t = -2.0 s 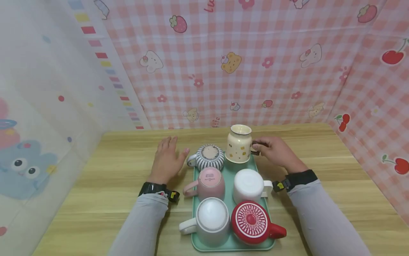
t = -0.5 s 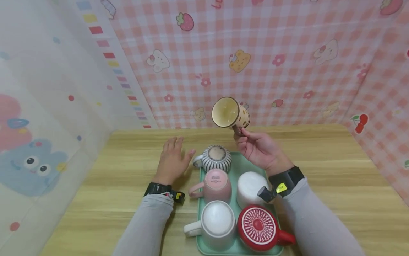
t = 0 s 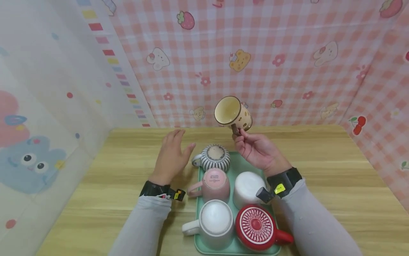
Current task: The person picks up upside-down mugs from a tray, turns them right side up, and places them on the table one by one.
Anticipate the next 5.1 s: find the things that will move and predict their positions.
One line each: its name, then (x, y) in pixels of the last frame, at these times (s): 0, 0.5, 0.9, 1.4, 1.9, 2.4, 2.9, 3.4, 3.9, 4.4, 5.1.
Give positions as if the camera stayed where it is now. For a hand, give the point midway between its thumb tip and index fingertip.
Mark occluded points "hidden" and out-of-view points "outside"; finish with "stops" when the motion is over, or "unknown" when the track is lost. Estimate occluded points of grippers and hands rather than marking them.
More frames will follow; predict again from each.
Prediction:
cream patterned mug with brown handle: (233, 114) (234, 113) (235, 113) (232, 116) (221, 111) (188, 114) (172, 123) (164, 128) stops
left hand: (190, 136) (225, 129) (230, 130) (231, 131) (220, 127) (191, 129) (175, 134) (168, 138) (164, 135) (159, 131) (190, 142)
right hand: (236, 129) (235, 130) (234, 130) (230, 135) (235, 132) (258, 136) (260, 147) (261, 149) stops

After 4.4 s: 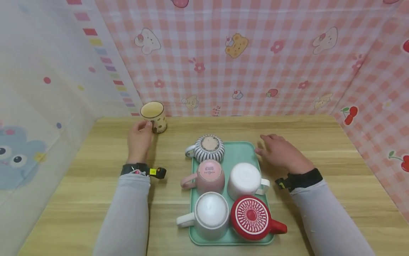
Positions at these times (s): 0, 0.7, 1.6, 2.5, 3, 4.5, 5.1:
round striped mug: (209, 149) (209, 149) (209, 149) (206, 144) (207, 121) (232, 116) (229, 116)
left hand: (150, 122) (183, 133) (194, 150) (190, 145) (190, 130) (213, 130) (226, 142)

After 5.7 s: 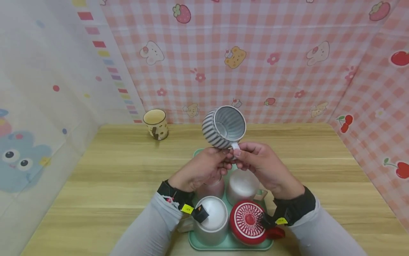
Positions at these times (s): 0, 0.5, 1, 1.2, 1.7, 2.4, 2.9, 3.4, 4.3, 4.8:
round striped mug: (224, 127) (218, 118) (201, 107) (190, 109) (183, 116) (180, 125) stops
left hand: (230, 153) (220, 147) (183, 142) (177, 145) (178, 150) (178, 153) (179, 153) (180, 153) (182, 155) (182, 156)
right hand: (231, 151) (224, 141) (204, 123) (194, 121) (185, 123) (183, 133) (180, 139) (183, 138) (227, 141) (249, 168)

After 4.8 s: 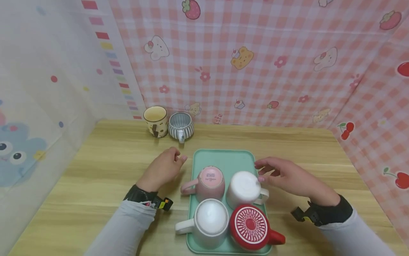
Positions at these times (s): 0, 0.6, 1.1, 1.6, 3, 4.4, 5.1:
white mug with steel interior: (243, 188) (243, 188) (243, 188) (244, 188) (244, 141) (230, 127) (231, 123)
left hand: (183, 155) (183, 155) (184, 156) (184, 156) (185, 157) (209, 157) (222, 145)
right hand: (252, 171) (258, 190) (259, 191) (259, 194) (263, 148) (246, 137) (242, 138)

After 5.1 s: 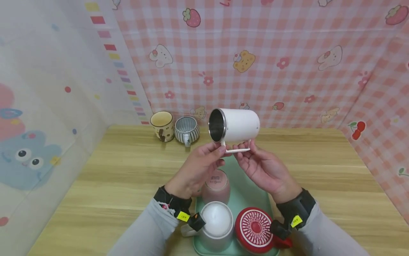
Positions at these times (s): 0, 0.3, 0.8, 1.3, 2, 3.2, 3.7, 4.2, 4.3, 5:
white mug with steel interior: (234, 126) (232, 125) (230, 129) (219, 124) (210, 124) (210, 128) stops
left hand: (226, 148) (224, 144) (222, 142) (218, 138) (212, 132) (208, 134) (199, 139) (202, 168) (203, 174) (202, 187)
right hand: (244, 140) (236, 145) (231, 151) (239, 154) (250, 165) (257, 166) stops

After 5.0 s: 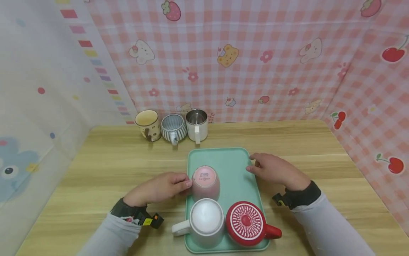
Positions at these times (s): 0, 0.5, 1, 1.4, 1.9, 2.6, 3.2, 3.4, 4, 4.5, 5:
pink mug: (206, 183) (206, 182) (207, 178) (210, 168) (216, 147) (224, 131) (225, 136) (226, 135) (231, 130) stops
left hand: (191, 185) (190, 185) (191, 177) (191, 167) (195, 148) (204, 137) (203, 140) (204, 140) (216, 146) (227, 156) (231, 159)
right hand: (245, 162) (244, 163) (244, 162) (244, 161) (243, 162) (242, 163) (226, 168) (224, 165) (232, 159) (236, 158) (238, 159)

